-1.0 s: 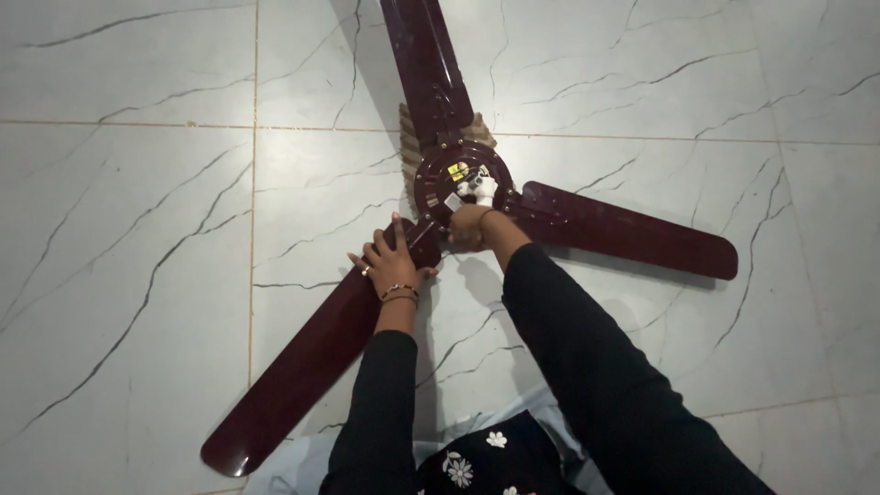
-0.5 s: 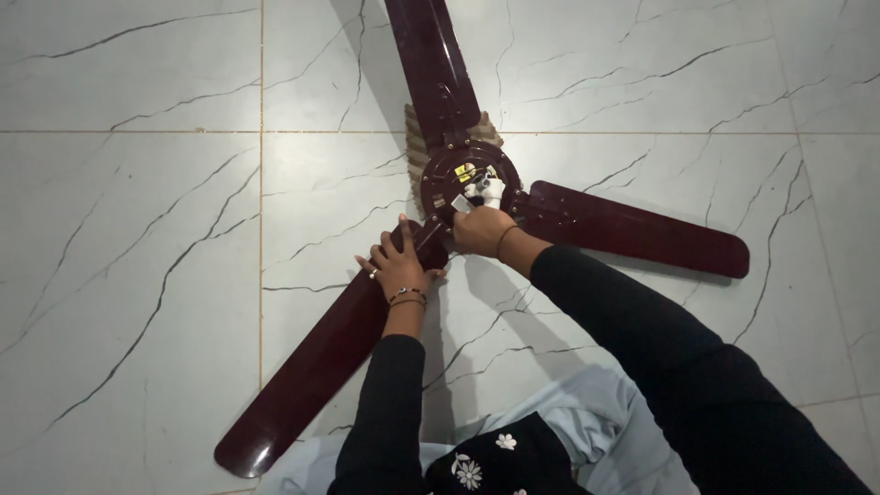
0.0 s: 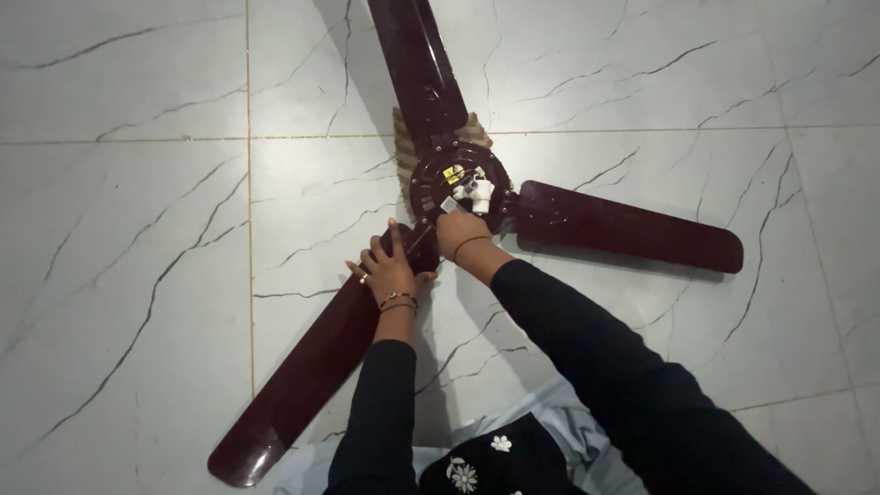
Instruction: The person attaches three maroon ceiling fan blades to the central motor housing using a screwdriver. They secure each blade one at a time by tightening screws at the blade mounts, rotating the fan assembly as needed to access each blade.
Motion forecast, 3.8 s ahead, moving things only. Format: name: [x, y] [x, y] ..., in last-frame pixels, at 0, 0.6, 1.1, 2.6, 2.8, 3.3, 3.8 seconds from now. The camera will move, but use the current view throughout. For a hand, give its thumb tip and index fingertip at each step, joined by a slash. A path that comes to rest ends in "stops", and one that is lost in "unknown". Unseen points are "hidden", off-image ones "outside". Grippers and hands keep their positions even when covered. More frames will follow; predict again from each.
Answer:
left hand: [435, 279]/[391, 220] [440, 275]/[389, 222] [440, 273]/[388, 220] [440, 274]/[390, 218] [440, 274]/[391, 218] [431, 289]/[400, 260] [432, 284]/[396, 260]
right hand: [444, 235]/[448, 233] [451, 246]/[452, 242] [461, 242]/[461, 230] [446, 240]/[466, 235] [450, 243]/[465, 238] [443, 225]/[458, 213] [457, 227]/[470, 223]

